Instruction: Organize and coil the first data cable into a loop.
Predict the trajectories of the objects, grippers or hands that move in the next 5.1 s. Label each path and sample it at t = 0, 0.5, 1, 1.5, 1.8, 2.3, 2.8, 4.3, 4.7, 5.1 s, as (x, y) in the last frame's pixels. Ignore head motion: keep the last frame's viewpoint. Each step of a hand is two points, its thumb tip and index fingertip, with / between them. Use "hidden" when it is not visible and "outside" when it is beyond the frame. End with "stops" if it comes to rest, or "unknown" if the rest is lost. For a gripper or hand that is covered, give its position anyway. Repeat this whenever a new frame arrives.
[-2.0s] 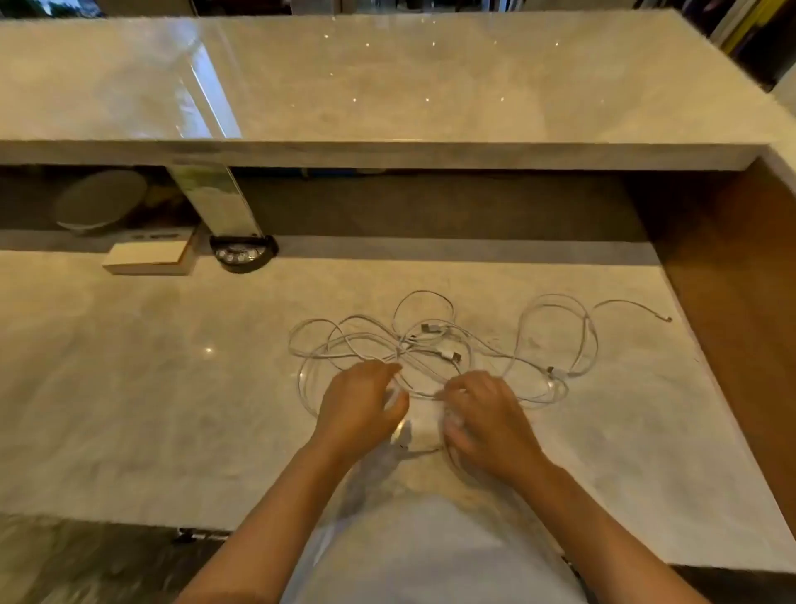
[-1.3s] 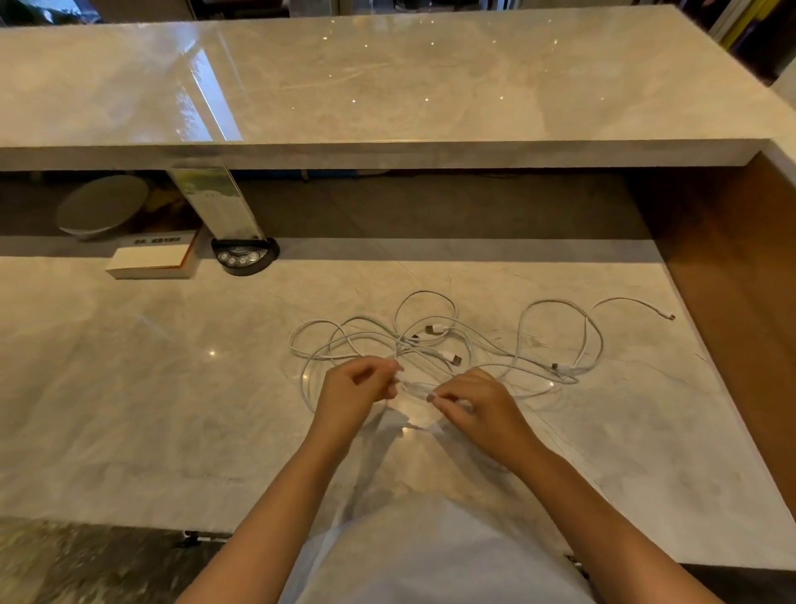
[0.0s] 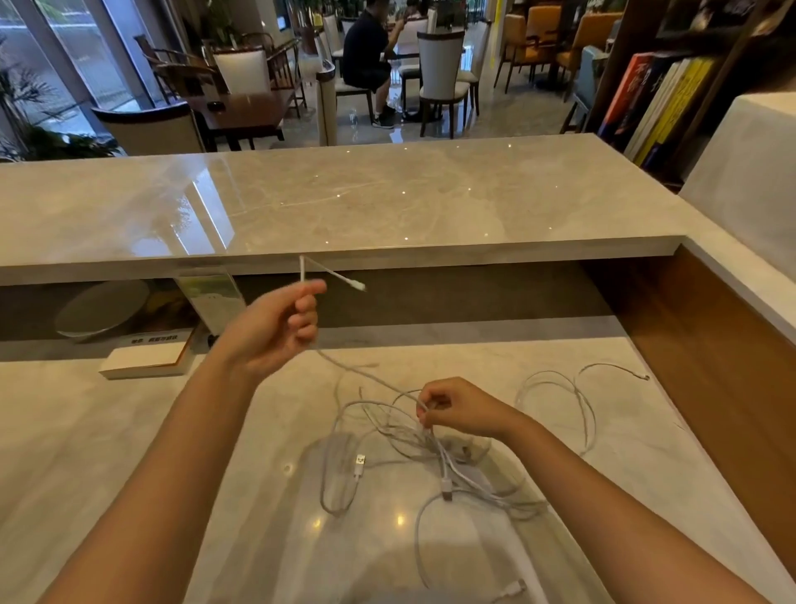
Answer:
white USB data cable: (373, 377) (414, 368) (375, 343) (385, 328) (477, 346) (460, 370) (407, 351) (447, 404) (454, 409) (447, 404)
left hand: (311, 288)/(323, 287) (415, 350)/(437, 357) (353, 282)/(368, 266) (331, 309)/(341, 299) (375, 409)/(373, 436) (429, 319)/(448, 325) (365, 303)/(375, 294) (433, 356)/(440, 344) (441, 367)/(456, 383) (434, 362)/(453, 374)
right hand: (425, 420)/(420, 420) (411, 298)/(402, 299) (383, 423)/(370, 419) (467, 326)/(453, 327) (489, 294)/(472, 301) (465, 312)/(456, 320) (475, 340)/(474, 356) (445, 338)/(449, 369) (466, 365)/(455, 374) (468, 354)/(449, 353)

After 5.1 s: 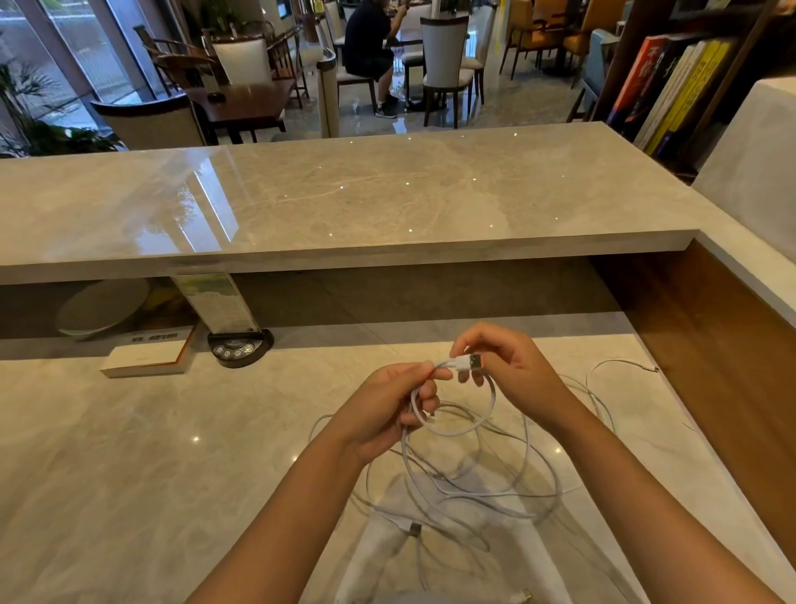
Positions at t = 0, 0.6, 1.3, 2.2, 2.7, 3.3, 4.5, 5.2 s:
white USB data cable: (448, 408) (461, 382) (403, 332) (423, 340) (394, 330) (332, 293) (384, 341) (410, 354)
left hand: (435, 366)/(454, 379) (434, 364)/(451, 369) (372, 308)/(388, 308) (385, 325)/(402, 332) (380, 311)/(397, 306) (302, 278)/(313, 278) (360, 334)/(371, 328) (377, 339)/(393, 335)
right hand: (470, 358)/(449, 357) (488, 329)/(479, 319) (440, 418)/(429, 439) (457, 274)/(437, 284) (395, 340)/(422, 328) (462, 355)/(453, 368) (404, 385)/(397, 385) (489, 342)/(490, 336)

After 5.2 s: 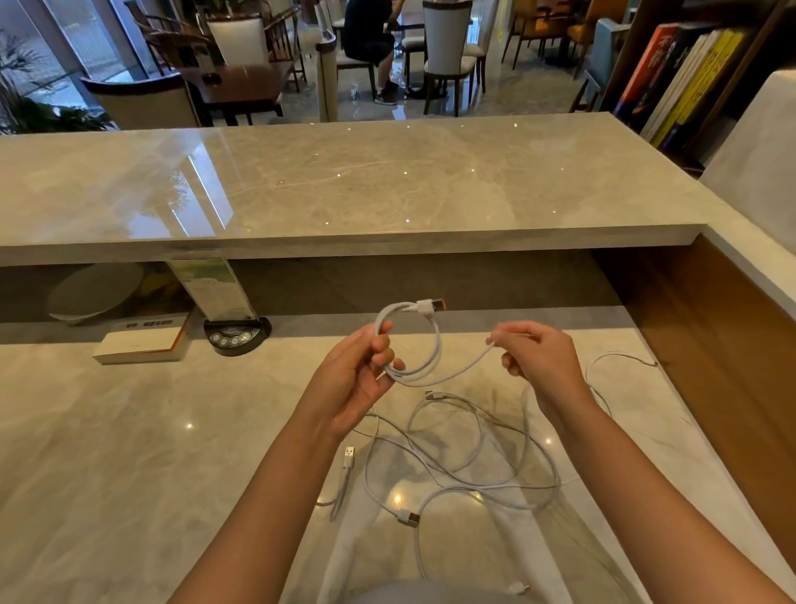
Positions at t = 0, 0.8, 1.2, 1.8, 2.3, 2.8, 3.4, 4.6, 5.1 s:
white USB data cable: (413, 345) (425, 356) (432, 356) (440, 366) (437, 368) (433, 372) (424, 360) (250, 570) (235, 581)
left hand: (380, 329)/(396, 325) (400, 338)/(410, 337) (401, 337)/(413, 336) (417, 346)/(440, 350) (415, 343)/(443, 338) (422, 336)/(427, 330) (400, 336)/(402, 330) (244, 556)/(253, 536) (239, 557)/(247, 536)
right hand: (492, 334)/(493, 328) (438, 355)/(445, 321) (490, 320)/(488, 319) (484, 319)/(472, 313) (433, 351)/(420, 320) (428, 346)/(434, 339) (442, 348)/(438, 336) (299, 551)/(294, 537) (287, 550)/(292, 533)

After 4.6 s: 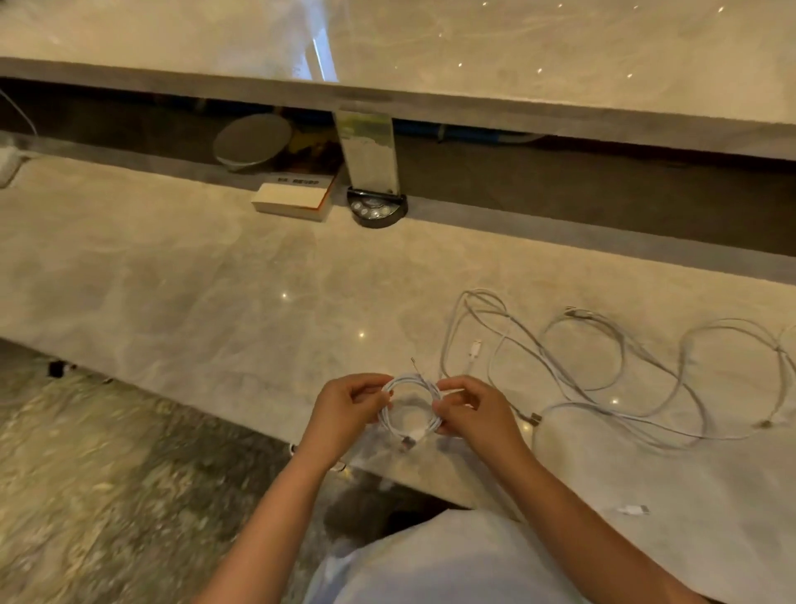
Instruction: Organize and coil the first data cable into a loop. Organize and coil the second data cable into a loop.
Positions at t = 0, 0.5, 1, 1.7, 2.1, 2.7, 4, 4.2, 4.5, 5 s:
white USB data cable: (410, 407) (370, 410) (371, 411) (471, 442) stops
white USB data cable: (609, 386) (609, 386) (609, 386) (564, 387) (632, 369) (688, 305) (688, 382) (686, 384) (689, 378) (682, 378)
left hand: (382, 397)/(392, 384) (370, 398)/(377, 384) (378, 413)/(379, 392) (502, 445)/(522, 411) (630, 370)/(623, 366) (671, 289)/(695, 321) (726, 337)/(755, 369) (736, 338)/(758, 362) (734, 326)/(768, 347) (722, 336)/(761, 356)
right hand: (431, 408)/(430, 396) (413, 406)/(416, 394) (413, 437)/(409, 402) (555, 426)/(555, 426) (673, 388)/(666, 359) outside (754, 340)/(734, 331) (773, 352)/(757, 372) (772, 333)/(775, 316) (777, 322)/(772, 336)

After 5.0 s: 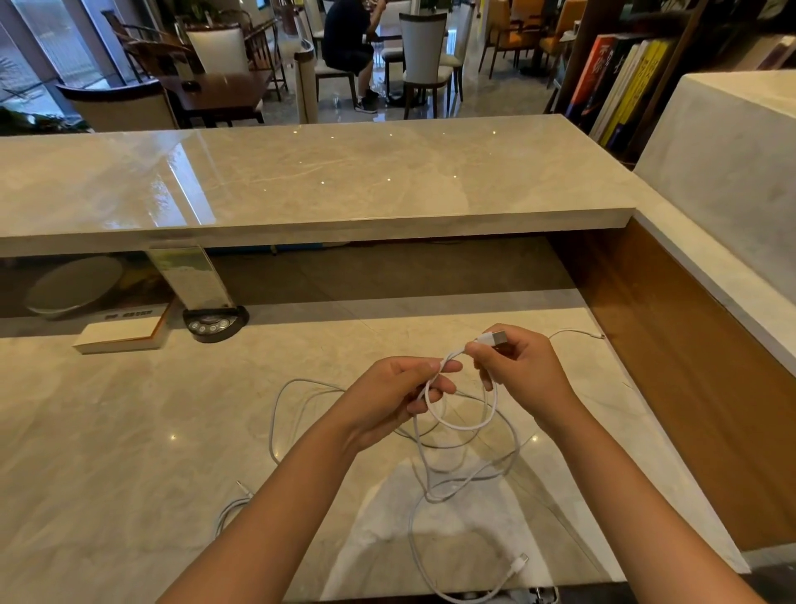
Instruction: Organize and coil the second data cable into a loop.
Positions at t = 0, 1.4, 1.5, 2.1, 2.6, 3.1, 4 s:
white USB data cable: (460, 401) (437, 372) (428, 368) (387, 323) (375, 294) (391, 346) (439, 391)
left hand: (439, 364)/(463, 370) (403, 356)/(420, 362) (401, 356)/(416, 361) (364, 312)/(372, 299) (321, 295)/(329, 286) (364, 320)/(377, 316) (416, 371)/(431, 384)
right hand: (467, 345)/(470, 355) (469, 319)/(463, 334) (465, 322)/(437, 321) (427, 393)/(438, 388) (543, 227)/(525, 238) (494, 373)/(475, 345) (435, 349)/(433, 352)

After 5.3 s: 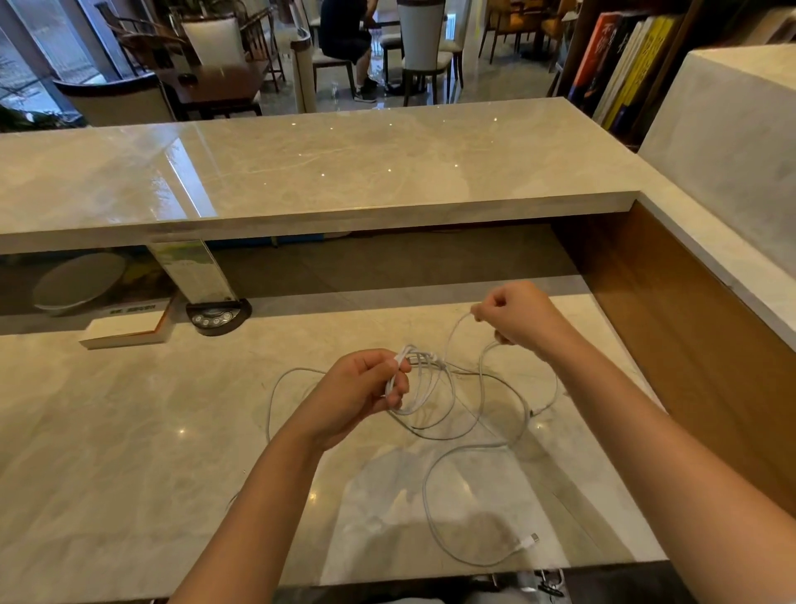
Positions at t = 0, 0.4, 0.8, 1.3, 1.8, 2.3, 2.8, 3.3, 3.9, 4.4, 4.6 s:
white USB data cable: (420, 376) (406, 367) (390, 373) (381, 357) (409, 378) (407, 382) (406, 383) (418, 388) (422, 388) (425, 386) (420, 380)
left hand: (395, 362)/(413, 370) (384, 356)/(401, 363) (379, 359)/(400, 356) (353, 349)/(367, 340) (379, 358)/(390, 361) (381, 362)/(386, 365) (377, 364)/(383, 364) (397, 373)/(400, 373) (396, 369)/(402, 369) (396, 370)/(412, 366) (386, 369)/(398, 367)
right hand: (473, 306)/(480, 326) (442, 327)/(418, 325) (403, 372)/(395, 369) (406, 421)/(404, 430) (471, 353)/(470, 356) (454, 379)/(438, 378) (452, 389)/(436, 397) (434, 385)/(425, 375) (438, 404)/(424, 371) (439, 387)/(438, 382) (498, 342)/(494, 345)

